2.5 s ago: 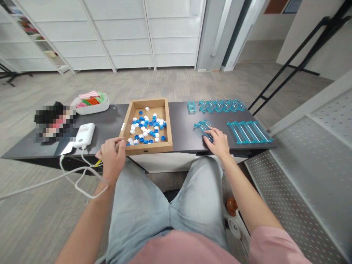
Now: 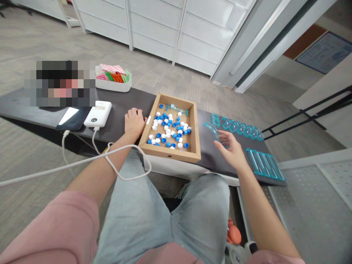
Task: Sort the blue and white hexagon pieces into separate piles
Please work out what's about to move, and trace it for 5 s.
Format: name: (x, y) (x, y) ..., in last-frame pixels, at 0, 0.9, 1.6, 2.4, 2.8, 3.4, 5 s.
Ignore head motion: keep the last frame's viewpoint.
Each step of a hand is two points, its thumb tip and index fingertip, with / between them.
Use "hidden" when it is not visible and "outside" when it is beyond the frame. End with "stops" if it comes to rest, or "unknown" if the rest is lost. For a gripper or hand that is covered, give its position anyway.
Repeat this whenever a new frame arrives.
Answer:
clear blue straight tube: (213, 131) (166, 140) (166, 140) hidden hidden hidden hidden
clear blue straight tube: (252, 161) (251, 158) (215, 146) (175, 127) hidden hidden hidden
clear blue straight tube: (259, 162) (257, 160) (222, 145) (224, 151) (221, 143) (224, 142) hidden
clear blue straight tube: (265, 164) (264, 160) (227, 145) (230, 149) (225, 141) (228, 142) hidden
clear blue straight tube: (271, 165) (271, 161) (235, 146) (240, 147) (240, 147) (240, 147) hidden
clear blue straight tube: (277, 166) (276, 163) (240, 146) (241, 149) stops
right hand: (214, 142)/(215, 132) (250, 163)/(259, 159) (221, 155)/(217, 152) (177, 128)/(175, 125) (216, 143)/(219, 137) (228, 149)/(225, 146) unknown

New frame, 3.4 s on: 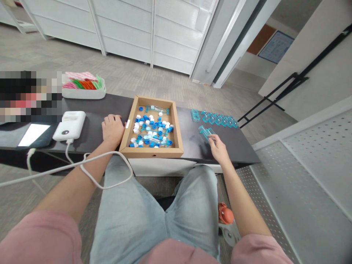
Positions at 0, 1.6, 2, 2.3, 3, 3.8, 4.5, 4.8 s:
clear blue straight tube: (211, 132) hidden (202, 127) (145, 139) hidden hidden hidden hidden
clear blue straight tube: (214, 137) (214, 137) (214, 137) (214, 137) (212, 138) (165, 117) hidden hidden

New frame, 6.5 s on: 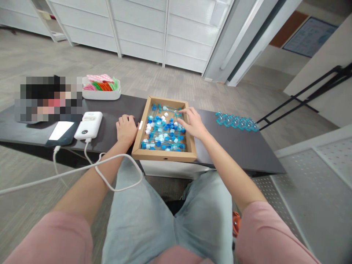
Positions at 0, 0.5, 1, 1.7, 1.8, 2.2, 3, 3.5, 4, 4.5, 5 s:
clear blue curved tube: (220, 118) (220, 117) (204, 123) (200, 128) (200, 129) (209, 122) (169, 115) hidden hidden hidden hidden
clear blue curved tube: (228, 120) (228, 120) (212, 123) (210, 126) (211, 126) (213, 124) (173, 116) hidden hidden hidden hidden
clear blue curved tube: (236, 122) (236, 122) (236, 122) (236, 122) (236, 122) (236, 122) (236, 122) (236, 122) (236, 122) (234, 121) (226, 128)
clear blue curved tube: (243, 123) (243, 123) (243, 123) (243, 123) (243, 123) (243, 123) (243, 123) (243, 123) (243, 123) (243, 123) (232, 125)
right hand: (178, 119)/(178, 113) (213, 125)/(219, 119) (206, 132)/(209, 131) (204, 136)/(204, 131) (204, 136)/(205, 133) (210, 130)/(214, 133) (168, 119)/(169, 113) (173, 120)/(167, 118) (196, 116)/(193, 112) (228, 128)/(233, 125) (222, 135)/(225, 136)

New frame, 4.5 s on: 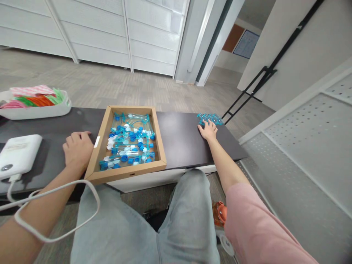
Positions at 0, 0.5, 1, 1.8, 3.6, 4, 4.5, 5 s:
clear blue curved tube: (202, 118) (195, 127) (184, 132) hidden hidden hidden hidden hidden
clear blue curved tube: (208, 117) (200, 122) (194, 129) (193, 128) hidden hidden hidden hidden
clear blue curved tube: (214, 118) (214, 118) (214, 118) (214, 118) (211, 119) (198, 128) (182, 130) (134, 139)
clear blue curved tube: (219, 120) (219, 120) (219, 120) (219, 120) (219, 120) (203, 124) (186, 129) (137, 140)
right hand: (199, 126)/(203, 122) (194, 133)/(197, 133) (186, 144)/(191, 145) (186, 133)/(188, 132) (209, 124)/(210, 124) (200, 135)/(199, 132) (190, 138)/(187, 134) (145, 147)/(142, 129)

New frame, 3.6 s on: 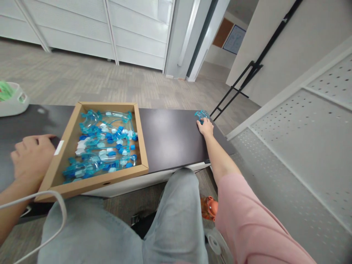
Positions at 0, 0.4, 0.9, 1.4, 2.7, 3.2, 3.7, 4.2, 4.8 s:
clear blue curved tube: (200, 116) (186, 126) (169, 128) (113, 140) hidden hidden hidden hidden hidden
clear blue curved tube: (206, 114) (191, 122) (171, 128) (111, 143) hidden hidden hidden hidden hidden
left hand: (52, 146)/(45, 137) (51, 143)/(54, 137) (58, 143)/(56, 137) (59, 143)/(58, 136) (55, 142)/(54, 138) (49, 144)/(54, 137) (49, 143)/(53, 137) (52, 143)/(55, 136) (52, 144)/(54, 136)
right hand: (198, 121)/(200, 120) (189, 133)/(188, 130) (176, 137)/(174, 133) (124, 150)/(120, 130) (169, 134)/(174, 128) (169, 134)/(174, 129) (169, 134)/(173, 129) (169, 134)/(173, 128) (170, 130)/(173, 125)

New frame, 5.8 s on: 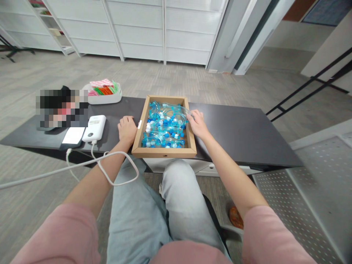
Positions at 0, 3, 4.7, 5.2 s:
clear blue curved tube: (184, 113) (258, 115) stops
clear blue curved tube: hidden hidden (232, 120) (239, 117)
right hand: (187, 114)/(185, 120) (253, 117)/(262, 117) (233, 128)/(233, 126) (235, 125)/(241, 121)

